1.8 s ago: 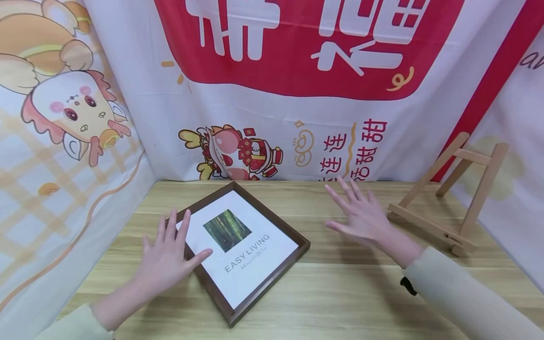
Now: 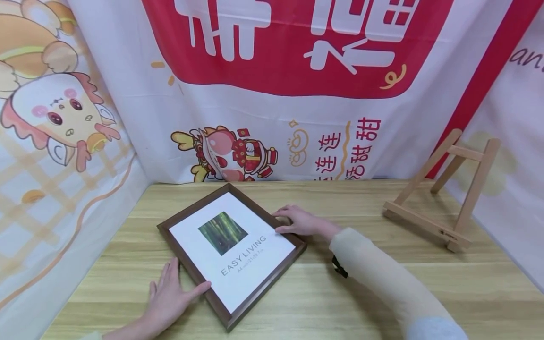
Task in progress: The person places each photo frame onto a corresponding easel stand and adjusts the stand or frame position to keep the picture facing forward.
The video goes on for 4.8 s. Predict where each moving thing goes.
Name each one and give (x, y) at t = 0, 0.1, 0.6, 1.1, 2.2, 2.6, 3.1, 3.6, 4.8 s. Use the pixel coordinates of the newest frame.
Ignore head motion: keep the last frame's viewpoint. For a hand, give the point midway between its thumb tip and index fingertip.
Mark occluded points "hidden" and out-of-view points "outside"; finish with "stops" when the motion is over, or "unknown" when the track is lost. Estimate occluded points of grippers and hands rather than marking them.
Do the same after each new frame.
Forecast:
brown wooden photo frame with bamboo picture: (232, 253) (231, 253) (231, 253) (231, 238) (261, 198) (280, 197) (308, 186) (338, 176) (405, 152)
right hand: (269, 222) (269, 222) (269, 221) (272, 209) (307, 192) (326, 204) (354, 205) (381, 200) (445, 186)

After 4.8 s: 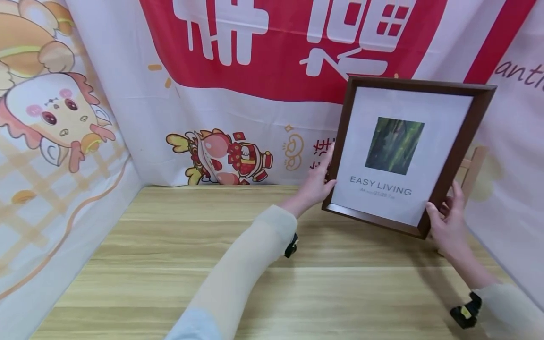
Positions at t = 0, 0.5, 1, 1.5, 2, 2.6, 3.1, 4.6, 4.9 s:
brown wooden photo frame with bamboo picture: (397, 158) (416, 157) (440, 156) (453, 161) (453, 163) (456, 160) (464, 163) (459, 165) (459, 164)
left hand: (331, 162) (343, 162) (361, 161) (370, 168) (371, 176) (370, 178) (375, 184) (375, 188) (379, 189)
right hand: (435, 190) (453, 191) (478, 196) (490, 203) (491, 202) (489, 199) (498, 203) (487, 213) (474, 222)

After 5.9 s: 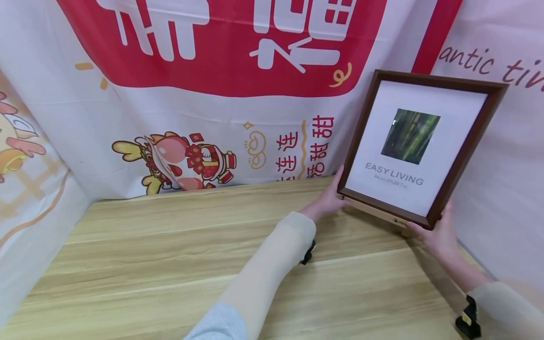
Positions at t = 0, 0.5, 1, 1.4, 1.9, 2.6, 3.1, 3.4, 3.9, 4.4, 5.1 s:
brown wooden photo frame with bamboo picture: (411, 149) (407, 150) (392, 149) (382, 150) (371, 151) (334, 153) (307, 153) (290, 154) (270, 156) (259, 157) (259, 157)
light wooden easel stand: (377, 213) (375, 214) (358, 216) (348, 218) (337, 221) (303, 227) (281, 232) (268, 233) (252, 237) (245, 240) (250, 237)
left hand: (342, 184) (339, 186) (326, 188) (319, 191) (310, 193) (276, 203) (253, 209) (238, 213) (221, 218) (213, 222) (216, 216)
right hand: (422, 206) (419, 205) (407, 204) (399, 205) (389, 205) (357, 206) (333, 205) (320, 205) (304, 204) (297, 205) (297, 208)

